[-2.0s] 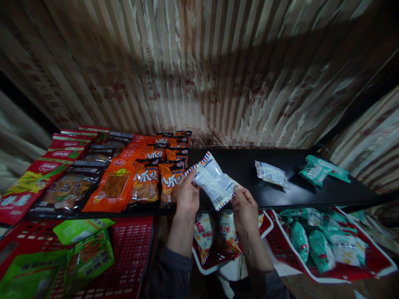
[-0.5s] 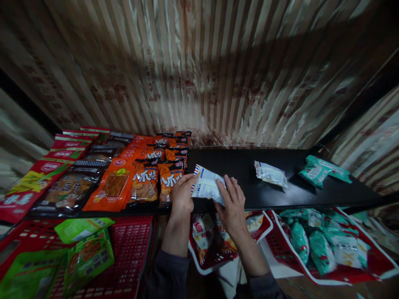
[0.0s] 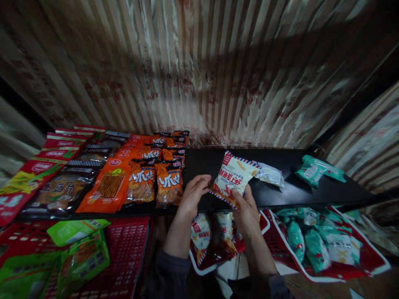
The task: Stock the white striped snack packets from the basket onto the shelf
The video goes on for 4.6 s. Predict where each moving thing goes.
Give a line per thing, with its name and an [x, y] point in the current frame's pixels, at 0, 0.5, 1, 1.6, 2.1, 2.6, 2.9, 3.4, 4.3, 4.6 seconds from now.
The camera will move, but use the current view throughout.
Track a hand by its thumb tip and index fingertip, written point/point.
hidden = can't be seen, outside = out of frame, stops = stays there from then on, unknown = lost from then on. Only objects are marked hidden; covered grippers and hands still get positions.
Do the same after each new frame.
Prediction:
white striped snack packet: [233, 179] [224, 177] [209, 158] [200, 155] [199, 151] [197, 150] stops
left hand: [209, 177]/[210, 178] [214, 184]/[214, 178] [202, 174]/[197, 162] [200, 174]/[198, 163] [203, 174]/[201, 165] [201, 172]/[198, 163] [201, 171]/[198, 162] [203, 171]/[201, 164] [204, 179]/[207, 170] [197, 183]/[203, 175]
right hand: [232, 188]/[236, 178] [228, 184]/[231, 179] [213, 163]/[220, 160] [206, 158]/[208, 156] [205, 154]/[206, 152] [203, 153]/[203, 150] [201, 153]/[202, 149] [201, 153]/[203, 150] [201, 151]/[200, 146] [197, 156]/[195, 152]

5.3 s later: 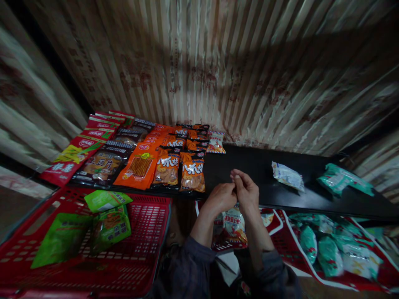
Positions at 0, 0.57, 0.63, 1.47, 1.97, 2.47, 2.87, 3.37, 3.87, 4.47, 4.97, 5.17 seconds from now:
white striped snack packet: [233, 224] [233, 224] [233, 224] [233, 224] [233, 224] [233, 224] [233, 224] [233, 224] [233, 224] [234, 216] [237, 225] [242, 226]
left hand: [233, 193]/[239, 195] [228, 188]/[234, 188] [227, 187]/[233, 185] [235, 202]/[240, 201] [252, 214]/[258, 210] [245, 235]/[246, 227] [230, 230]/[229, 211] [227, 222]/[230, 206] [221, 222]/[218, 205] [225, 218]/[227, 207] [227, 212]/[234, 213] [234, 208]/[240, 210]
right hand: [235, 175]/[232, 172] [232, 175]/[225, 172] [231, 178]/[224, 174] unknown

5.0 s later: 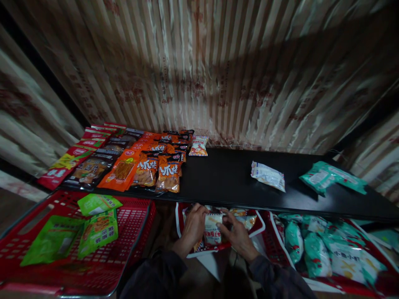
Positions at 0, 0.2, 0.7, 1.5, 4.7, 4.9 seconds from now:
white striped snack packet: [213, 228] [215, 227] [219, 196] [220, 195] [224, 219] [219, 205]
left hand: [203, 213]/[210, 215] [206, 208]/[213, 211] [214, 180]/[211, 181] [213, 177]/[209, 182] [233, 199]/[227, 204] [216, 183]/[214, 188]
right hand: [219, 223]/[219, 211] [217, 219]/[216, 217] [227, 183]/[224, 185] [231, 179]/[227, 185] [253, 220]/[246, 207] [231, 190]/[232, 183]

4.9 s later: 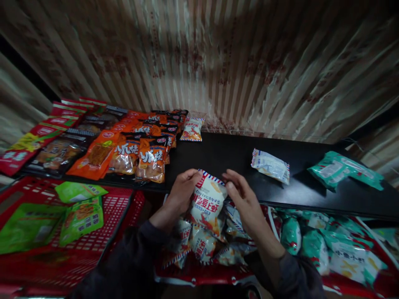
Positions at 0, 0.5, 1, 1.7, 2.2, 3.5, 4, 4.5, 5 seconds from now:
white striped snack packet: [208, 203] [211, 201] [219, 195] [226, 190] [207, 172] [217, 167] [216, 163] [204, 167] [226, 184]
left hand: [207, 174]/[205, 180] [203, 176]/[202, 179] [217, 180]/[216, 180] [226, 191]/[224, 187] [208, 168]/[206, 171] [212, 176]/[211, 172] [218, 178]/[214, 162] [210, 173]/[209, 164] [221, 191]/[224, 179]
right hand: [225, 184]/[226, 174] [220, 180]/[220, 184] [229, 175]/[229, 177] [241, 167]/[236, 172] [218, 182]/[218, 177] [226, 175]/[227, 169] [217, 184]/[221, 164] [219, 183]/[222, 169] [236, 168]/[234, 170]

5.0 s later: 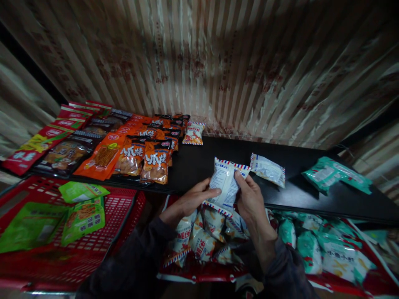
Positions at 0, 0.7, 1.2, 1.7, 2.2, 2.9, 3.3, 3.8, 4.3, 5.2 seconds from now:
white striped snack packet: [226, 186] [211, 189] [213, 172] [212, 172] [211, 166] [226, 163] [222, 165] [219, 166] [212, 159] [195, 134]
left hand: [222, 192]/[224, 181] [206, 170]/[208, 176] [211, 172]/[208, 170] [213, 176]/[207, 171] [212, 175]/[206, 166] [205, 173]/[205, 168] [211, 176]/[208, 175] [207, 178]/[205, 175] [202, 173]/[201, 163] [193, 150]/[188, 139]
right hand: [236, 171]/[233, 173] [220, 179]/[219, 171] [218, 180]/[220, 171] [220, 179]/[221, 170] [218, 182]/[220, 170] [225, 176]/[225, 171] [224, 175]/[222, 173] [222, 175]/[221, 172] [216, 171]/[218, 166] [198, 142]/[200, 139]

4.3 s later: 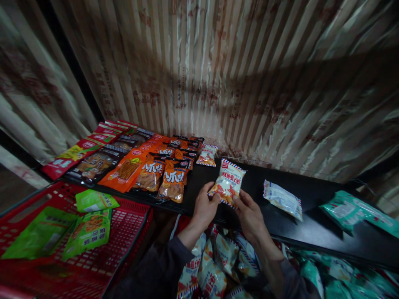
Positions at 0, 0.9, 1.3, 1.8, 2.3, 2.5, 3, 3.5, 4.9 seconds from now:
white striped snack packet: [228, 182] [209, 156] [208, 156] [207, 157] [205, 158] [206, 158] [205, 158] [206, 160] [209, 162]
white striped snack packet: [283, 199] [283, 199] [283, 199] [283, 199] [283, 199] [283, 199] [283, 199] [283, 199] [233, 205]
left hand: [217, 195]/[216, 184] [208, 171]/[203, 160] [207, 171]/[202, 162] [207, 173]/[201, 163] [210, 178]/[207, 167] [209, 179]/[207, 166] [209, 179]/[208, 168] [209, 182]/[211, 172] [233, 197]/[230, 192]
right hand: [233, 195]/[234, 189] [212, 164]/[214, 160] [211, 166]/[212, 162] [211, 168]/[212, 164] [212, 166]/[215, 163] [211, 164]/[215, 162] unknown

